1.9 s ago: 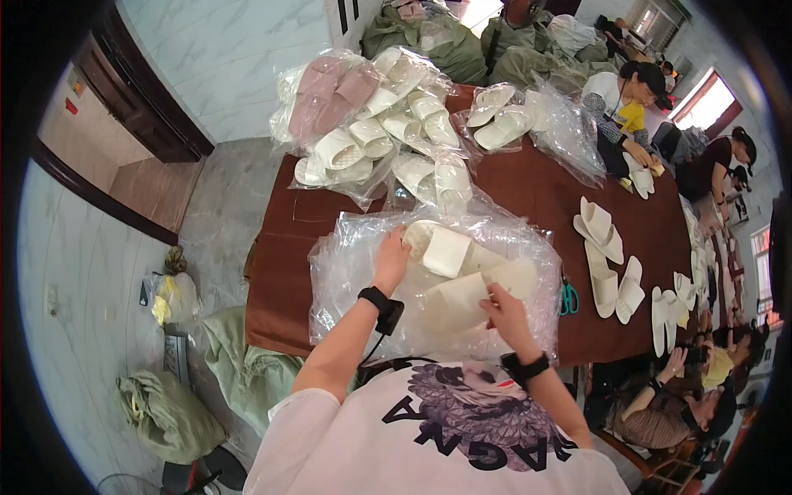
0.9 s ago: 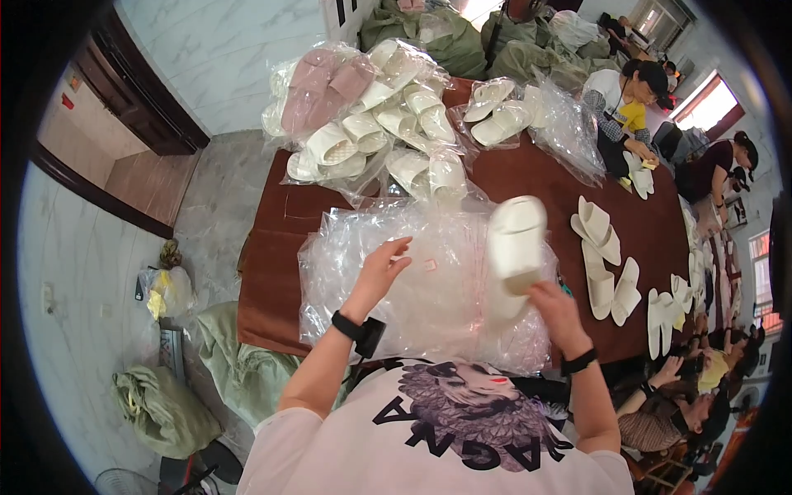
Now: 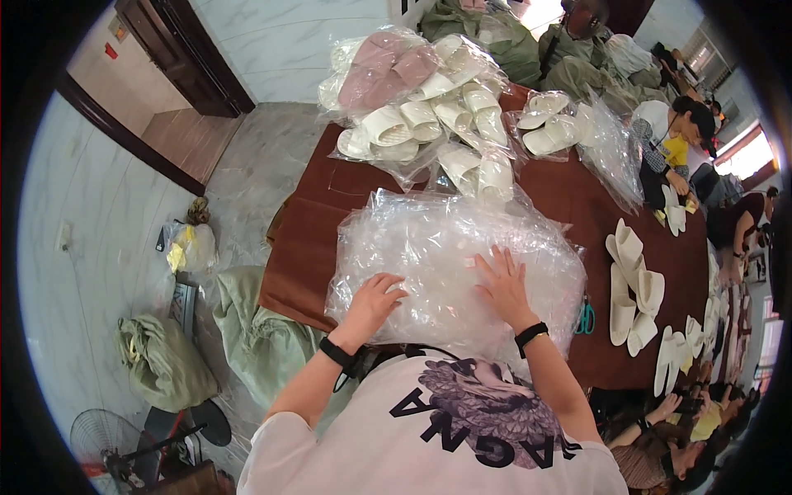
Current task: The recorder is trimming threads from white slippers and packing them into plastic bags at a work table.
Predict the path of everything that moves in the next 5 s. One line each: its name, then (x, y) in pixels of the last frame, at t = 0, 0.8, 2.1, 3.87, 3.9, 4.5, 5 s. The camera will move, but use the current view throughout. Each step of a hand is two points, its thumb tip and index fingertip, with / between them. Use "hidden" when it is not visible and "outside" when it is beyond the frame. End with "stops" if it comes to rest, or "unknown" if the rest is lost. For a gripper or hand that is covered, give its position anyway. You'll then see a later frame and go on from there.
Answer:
stack of clear plastic bags: (453, 275) (450, 275) (495, 291) (493, 286) (493, 285) (499, 284) (502, 284)
left hand: (400, 306)/(408, 290) (395, 292)/(408, 261) (430, 291)/(430, 251) (424, 344)/(446, 319) (423, 343)/(444, 319) (448, 337)/(460, 325) (444, 322)/(457, 299)
right hand: (478, 289)/(479, 258) (430, 301)/(424, 264) (520, 211)/(520, 211) (494, 255)/(496, 240) (494, 251)/(495, 238) (511, 198)/(512, 197) (508, 197)/(514, 188)

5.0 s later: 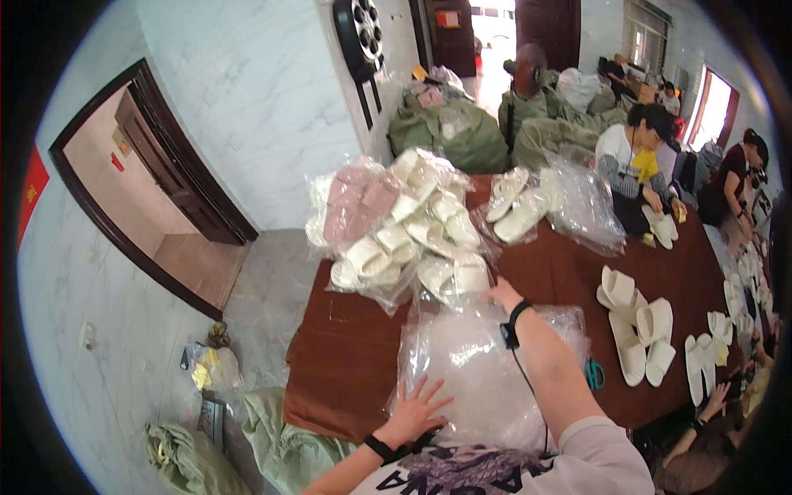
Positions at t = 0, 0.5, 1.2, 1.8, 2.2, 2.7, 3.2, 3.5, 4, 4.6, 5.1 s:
white slipper: (470, 277) (469, 251) (555, 216) (472, 349) (471, 347) (476, 345) (352, 336) (333, 349) (343, 361) (375, 331) (433, 344)
white slipper: (438, 280) (442, 265) (501, 291) (469, 389) (464, 385) (474, 383) (363, 366) (343, 367) (361, 378) (382, 364) (430, 300)
clear plastic bag: (453, 285) (460, 263) (529, 253) (502, 366) (502, 370) (494, 367) (342, 354) (321, 359) (310, 359) (243, 344) (274, 351)
left hand: (444, 419)/(452, 397) (432, 421)/(438, 397) (433, 418)/(440, 394) (428, 412)/(429, 397) (430, 366)/(413, 348) (439, 359)/(439, 356) (290, 345)/(297, 325) (275, 349)/(280, 334) (261, 339)/(274, 310) (197, 380)/(200, 362) (256, 389)/(255, 381)
right hand: (483, 290)/(488, 279) (489, 258)/(490, 244) (590, 220)/(580, 194) (534, 341)/(534, 324) (470, 416)/(479, 379) (493, 392)/(500, 372) (451, 387)/(451, 368) (426, 382)/(425, 369) (442, 397)/(440, 385) (400, 360)/(401, 348) (497, 301)/(489, 273)

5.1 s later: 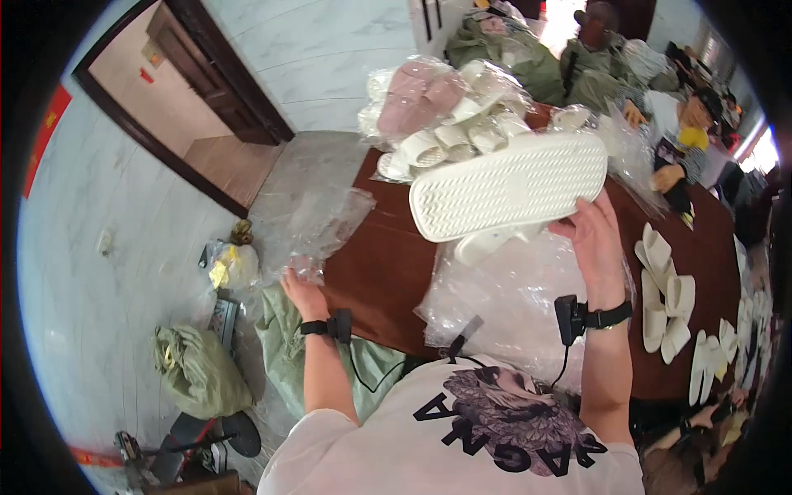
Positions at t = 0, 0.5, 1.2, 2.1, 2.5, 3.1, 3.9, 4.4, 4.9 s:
white slipper: (497, 238) (642, 179) (536, 321) (530, 315) (538, 311) (555, 275) (549, 282) stops
white slipper: (507, 186) (711, 148) (487, 319) (494, 323) (497, 319) (518, 314) stops
clear plastic bag: (316, 229) (455, 200) (507, 287) (508, 287) (508, 287) hidden hidden hidden hidden
teal-handled scissors: (623, 321) (623, 321) (623, 321) (623, 321) (623, 321) (623, 321) (611, 313) (607, 326) (558, 301)
left hand: (288, 269)/(287, 262) (380, 201)/(392, 172) (460, 286)/(454, 259) (490, 333)/(502, 289) (499, 336)/(502, 284) (504, 293)/(503, 288) (507, 293)/(504, 292) (510, 289)/(508, 291) (513, 288)/(511, 290)
right hand: (577, 200)/(572, 173) (733, 239)/(729, 213) (497, 360)/(490, 349) (536, 342)/(554, 330) (547, 332)/(559, 321) (577, 285)/(582, 278) (605, 327)/(617, 314) (599, 329)/(603, 313) (553, 320)/(559, 290)

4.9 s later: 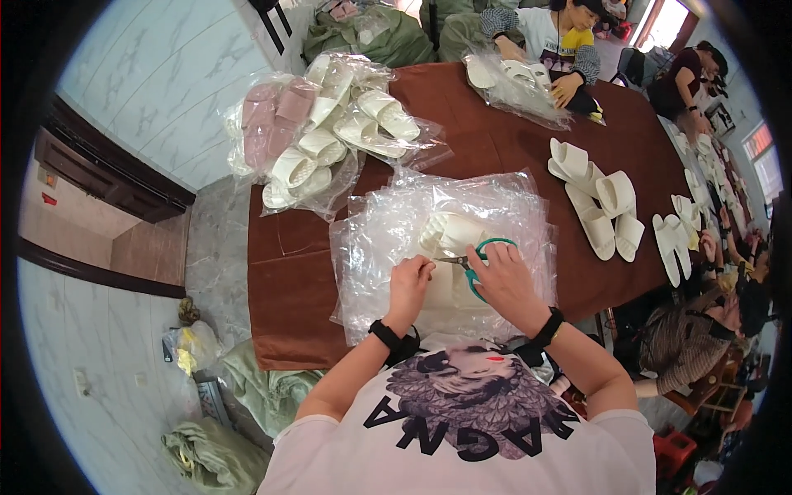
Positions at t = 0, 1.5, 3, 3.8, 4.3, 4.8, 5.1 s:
white slipper: (463, 236) (463, 236) (497, 268) (449, 267) (615, 177) (598, 163) (549, 153)
white slipper: (448, 287) (448, 287) (447, 285) (467, 291) (614, 220) (588, 198) (543, 206)
teal-handled scissors: (476, 262) (558, 256) stops
thin thread: (434, 260) (186, 254) hidden hidden hidden hidden hidden
left hand: (431, 265)/(430, 268) (185, 258)/(189, 259) (407, 290)/(404, 274) (373, 284)/(381, 272) (355, 229)/(365, 222) (508, 149)/(512, 122) (525, 204)/(527, 179)
right hand: (483, 280)/(475, 249) (557, 257)/(566, 244) (518, 301)/(522, 278) (493, 312)/(493, 294) (625, 204)/(632, 196) (588, 210)/(599, 204) (555, 199)/(565, 197)

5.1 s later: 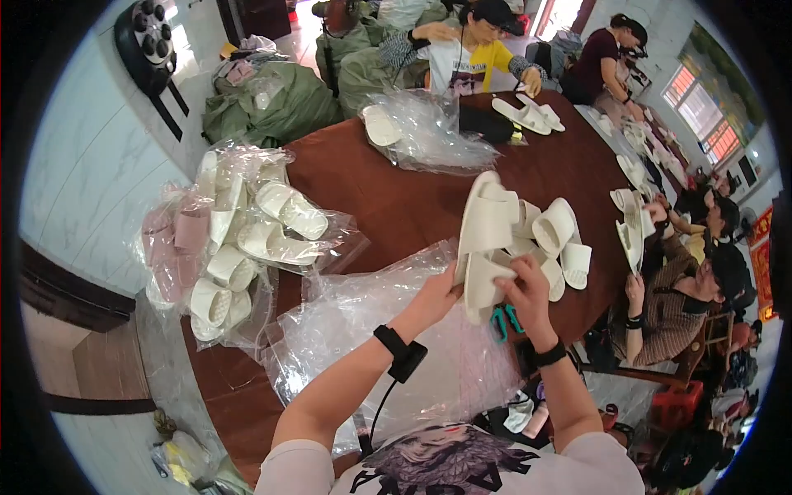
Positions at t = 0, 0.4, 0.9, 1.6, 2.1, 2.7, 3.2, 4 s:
white slipper: (484, 226) (561, 169) (612, 177) (612, 177) (612, 177) (612, 177) hidden hidden
white slipper: (485, 280) (558, 184) (630, 217) (630, 217) (630, 217) (630, 217) hidden hidden
pair of white slippers: (285, 225) (287, 224) (291, 218) (337, 331) (386, 380) (386, 360) (386, 360) (388, 377)
clear plastic bag: (304, 235) (309, 234) (310, 230) (355, 355) (380, 391) (377, 374) (374, 379) (361, 410)
left hand: (466, 291)/(462, 259) (319, 251)/(314, 250) (293, 243)/(294, 241) (379, 423)/(385, 406) (301, 412)/(305, 410) (350, 403)/(336, 386) (352, 406)/(335, 383) (309, 410)/(303, 405)
right hand: (498, 281)/(509, 274) (573, 204)/(581, 191) (514, 249)/(506, 246) (435, 328)/(431, 288) (479, 354)/(474, 349) (442, 354)/(441, 339) (432, 365)/(432, 341) (431, 378)/(426, 354)

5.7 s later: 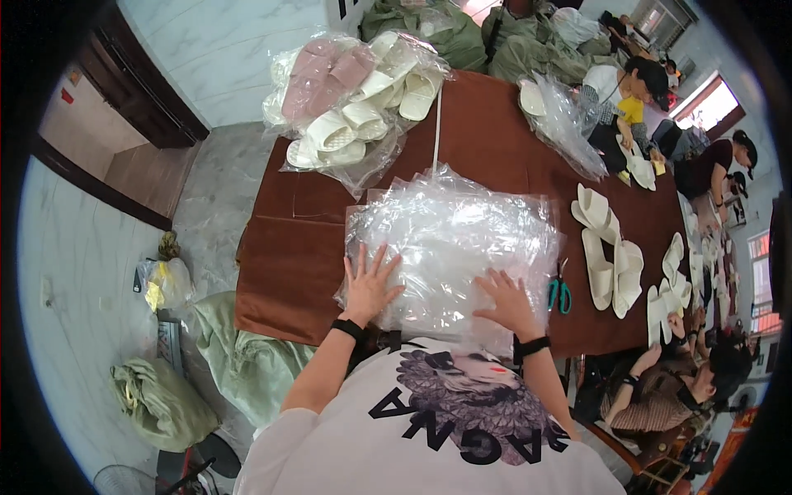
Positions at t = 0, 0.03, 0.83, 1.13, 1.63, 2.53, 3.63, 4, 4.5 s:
bagged pair of white slippers: (332, 155) (332, 155) (332, 155) (332, 155) (353, 153) (478, 263) (453, 256) stops
left hand: (401, 289)/(399, 256) (401, 290)/(399, 257) (396, 295)/(396, 263) (355, 199)/(348, 176) (332, 117)/(336, 121) (387, 250)/(397, 253) (391, 295)/(407, 272) (374, 312)/(386, 275) (403, 249)/(420, 208)
right hand: (478, 313)/(480, 275) (480, 313)/(482, 275) (434, 308)/(429, 269) (432, 307)/(426, 266) (431, 308)/(427, 268) (599, 302)/(580, 269) (648, 329)/(641, 298) (669, 319)/(667, 293) (677, 296)/(676, 282)

